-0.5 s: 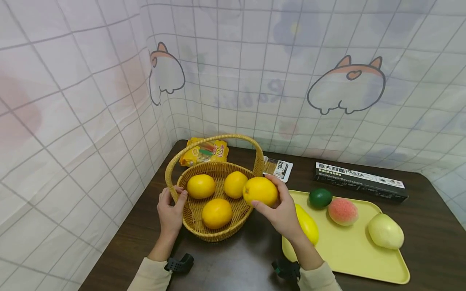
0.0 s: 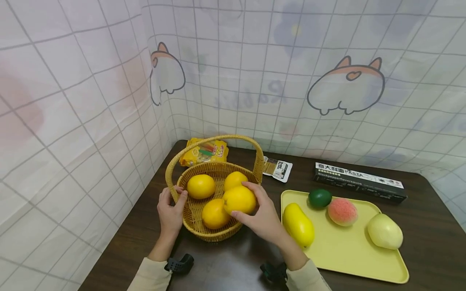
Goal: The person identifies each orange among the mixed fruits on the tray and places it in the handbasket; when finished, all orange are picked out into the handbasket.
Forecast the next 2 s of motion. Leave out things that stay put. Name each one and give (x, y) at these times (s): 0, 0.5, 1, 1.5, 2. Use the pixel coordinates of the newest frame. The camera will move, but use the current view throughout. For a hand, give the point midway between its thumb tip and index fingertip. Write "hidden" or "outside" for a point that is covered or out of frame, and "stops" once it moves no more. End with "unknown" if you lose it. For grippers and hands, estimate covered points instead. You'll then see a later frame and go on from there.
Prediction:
yellow-orange citrus fruit: (240, 200) (227, 199) (232, 196) (236, 204) (234, 206)
right hand: (236, 195) (225, 192) (230, 188) (237, 188) (240, 193)

